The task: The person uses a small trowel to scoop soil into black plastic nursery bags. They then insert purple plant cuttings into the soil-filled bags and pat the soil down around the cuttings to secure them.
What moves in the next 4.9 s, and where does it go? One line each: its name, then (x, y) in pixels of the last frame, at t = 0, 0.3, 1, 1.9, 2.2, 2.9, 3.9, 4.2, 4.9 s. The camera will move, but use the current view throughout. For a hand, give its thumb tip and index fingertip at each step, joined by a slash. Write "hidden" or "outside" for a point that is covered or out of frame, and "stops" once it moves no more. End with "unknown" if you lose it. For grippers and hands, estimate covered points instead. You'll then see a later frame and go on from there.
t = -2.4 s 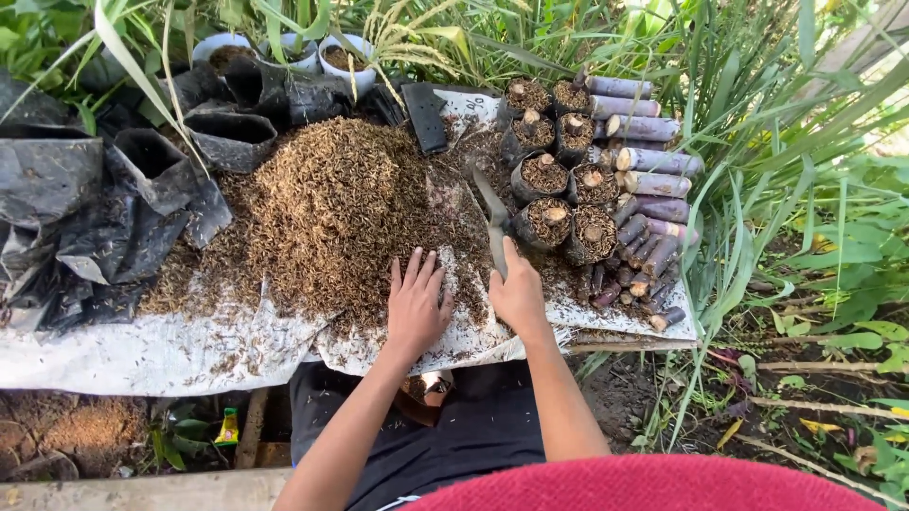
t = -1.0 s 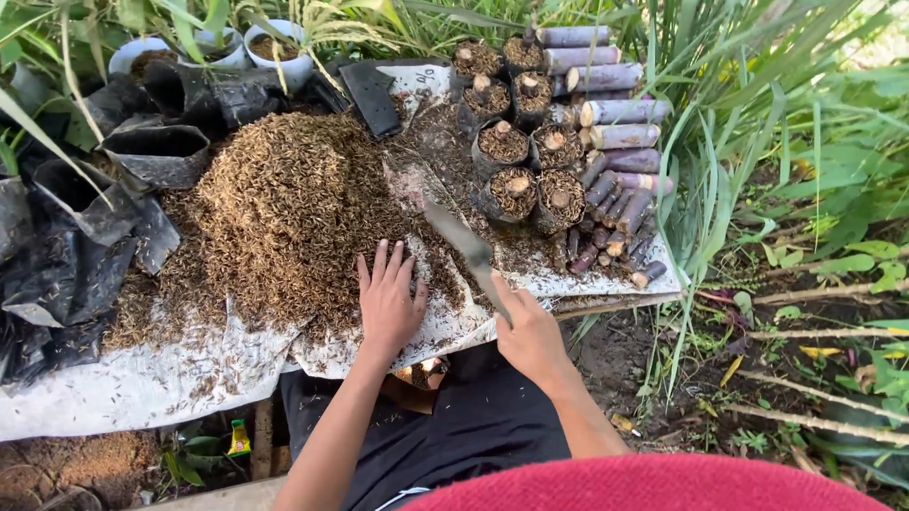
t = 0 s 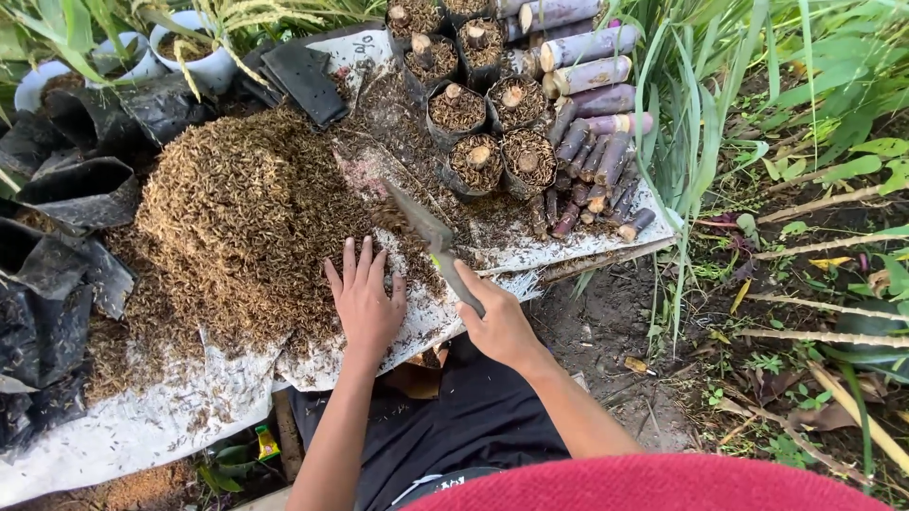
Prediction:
small gray garden trowel: (440, 248) (474, 263) (424, 254) (466, 267) (443, 248) (454, 261) (471, 279) (457, 260) (397, 191)
left hand: (396, 274)/(385, 254) (395, 273)/(385, 254) (395, 274)/(385, 254) (395, 274)/(385, 253) (395, 274)/(384, 253) (396, 274)/(385, 254) (381, 284)/(383, 254) stops
right hand: (459, 301)/(456, 260) (494, 321)/(491, 278) (448, 312)/(432, 271) (492, 331)/(475, 290) (466, 311)/(448, 263) (470, 325)/(466, 282) (525, 317)/(494, 301) (500, 308)/(478, 282) (431, 240)/(405, 212)

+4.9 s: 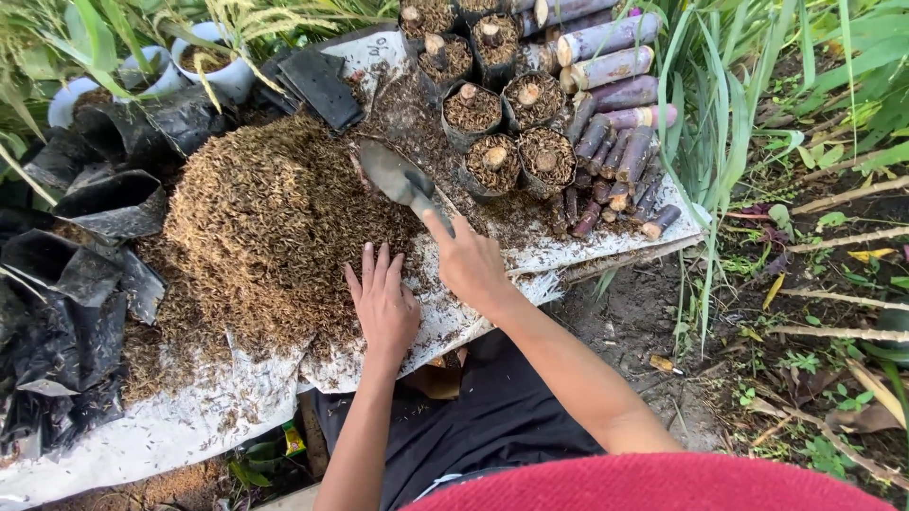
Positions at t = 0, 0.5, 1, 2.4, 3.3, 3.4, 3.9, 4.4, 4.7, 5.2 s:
small gray garden trowel: (415, 194) (459, 254) (490, 270) (582, 277) (581, 259) (574, 257) (569, 249) (569, 247) (557, 258) (531, 263)
right hand: (449, 242)/(423, 215) (489, 306)/(465, 275) (514, 326)/(512, 288) (686, 308)/(634, 290) (683, 256)/(626, 259) (665, 249)/(617, 255) (674, 248)/(615, 247) (673, 236)/(613, 234) (638, 251)/(604, 252) (603, 281)/(571, 274)

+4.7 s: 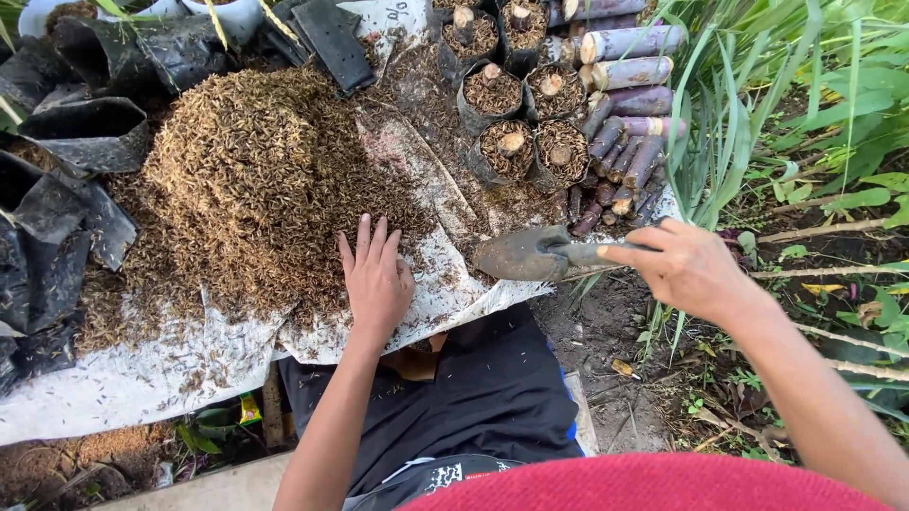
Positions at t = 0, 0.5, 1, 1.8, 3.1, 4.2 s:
small gray garden trowel: (557, 253) (529, 255) (516, 237) (488, 228) (490, 253) (443, 216)
right hand: (637, 256)/(605, 252) (597, 281)/(568, 270) (579, 263)/(553, 253) (538, 258)/(520, 246) (552, 293)/(530, 277) (465, 266)/(454, 243)

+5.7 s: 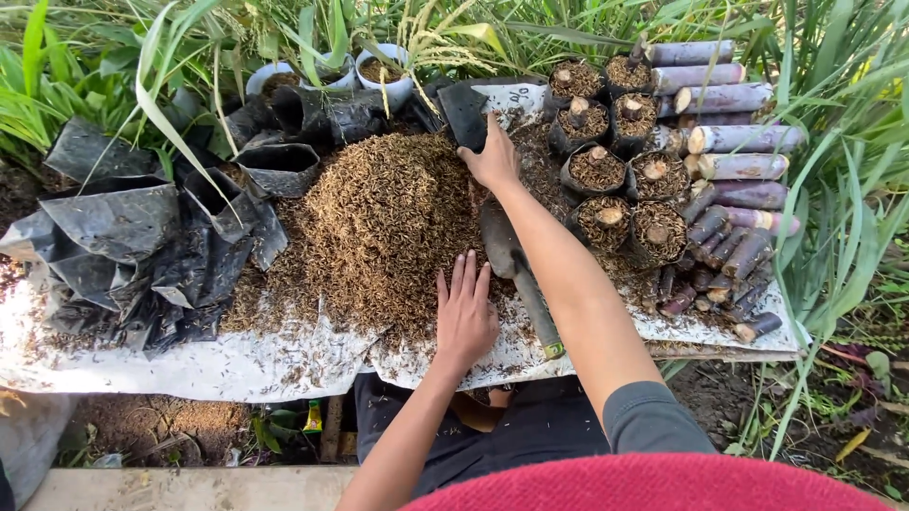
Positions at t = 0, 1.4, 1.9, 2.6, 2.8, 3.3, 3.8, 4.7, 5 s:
black plastic nursery bag: (464, 115) (497, 227) (508, 215) (506, 214) (504, 212) (506, 213) (519, 187) (518, 218) (506, 226)
left hand: (488, 307)/(488, 266) (487, 308)/(487, 268) (488, 307)/(488, 269) (486, 306)/(486, 268) (487, 307)/(487, 270) (486, 306)/(488, 270) (487, 305)/(488, 270) (480, 300)/(484, 268) (494, 266)/(493, 242)
right hand: (462, 146)/(492, 112) (521, 256)/(516, 253) (531, 200)/(525, 202) (526, 181)/(518, 183) (525, 180)/(521, 179) (526, 182)/(521, 183) (544, 161)/(539, 159) (551, 219)/(545, 216) (526, 262)/(523, 260)

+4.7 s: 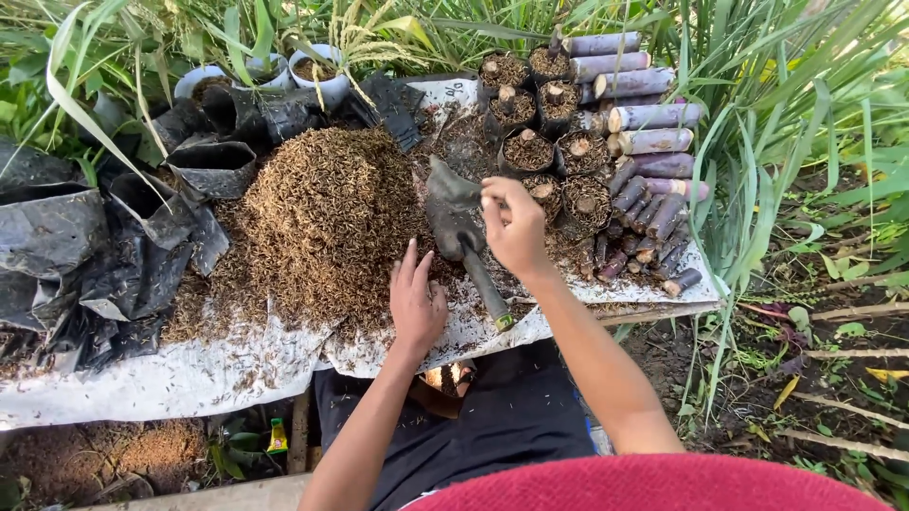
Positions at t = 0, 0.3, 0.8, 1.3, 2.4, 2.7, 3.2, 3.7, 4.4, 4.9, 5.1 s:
black plastic nursery bag: (454, 194) (444, 205) (440, 213) (444, 213) (429, 225) (429, 231) (435, 234) (435, 233) (434, 237) stops
left hand: (432, 285)/(432, 253) (441, 249)/(438, 227) (431, 246)/(415, 216) (415, 247)/(420, 237) (409, 245)/(410, 231) (409, 249)/(409, 233) (412, 249)/(415, 236) (410, 244)/(415, 233) (391, 238)/(409, 234) (400, 232)/(405, 214) (401, 232)/(411, 214)
right hand: (488, 197)/(482, 194) (468, 239)/(465, 237) (453, 251)/(447, 252) (467, 225)/(473, 186) (474, 239)/(462, 241) (469, 239)/(462, 239) (458, 237)/(444, 220) (445, 240)/(470, 254) (439, 251)/(435, 239) (443, 248)/(447, 252) (438, 251)/(436, 245)

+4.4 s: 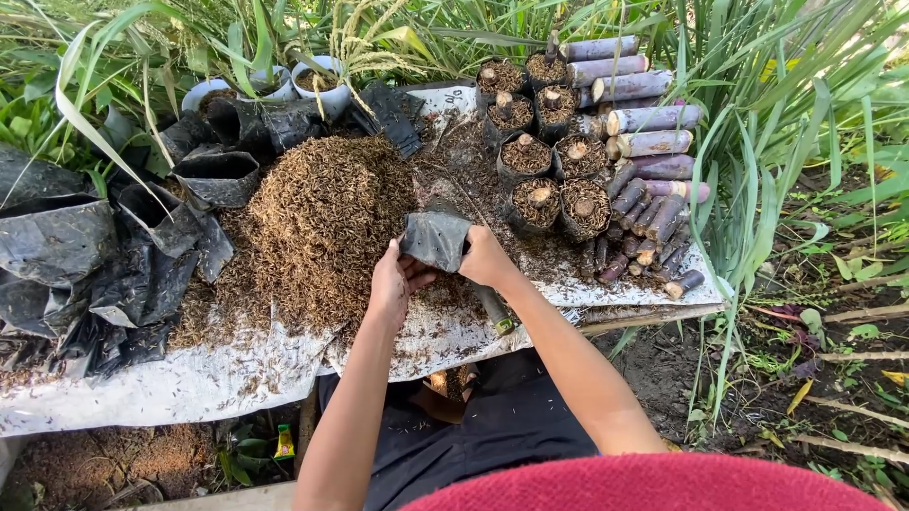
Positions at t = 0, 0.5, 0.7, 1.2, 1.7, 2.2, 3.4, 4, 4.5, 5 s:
small gray garden trowel: (480, 287) (480, 287) (480, 287) (480, 287) (480, 287) (480, 287) (466, 249) (451, 261) (484, 319) (439, 286)
black plastic nursery bag: (435, 241) (438, 243) (439, 243) (441, 246) (443, 244) (441, 245) (406, 260) (377, 256) (359, 256) (358, 259)
left hand: (392, 243)/(410, 239) (400, 237)/(405, 219) (401, 237)/(411, 219) (401, 236)/(411, 221) (397, 233)/(411, 218) (412, 239)/(412, 218) (380, 253)/(399, 257) (350, 253)/(369, 255) (339, 254)/(354, 244) (331, 255)/(353, 253)
right hand: (439, 255)/(436, 243) (443, 252)/(447, 256) (438, 254)/(436, 249) (439, 264)/(443, 257) (452, 261)/(461, 259) (464, 258)/(476, 261) (481, 285)/(487, 259) (472, 292)/(472, 267) (531, 343)/(508, 335) (476, 314)/(460, 311)

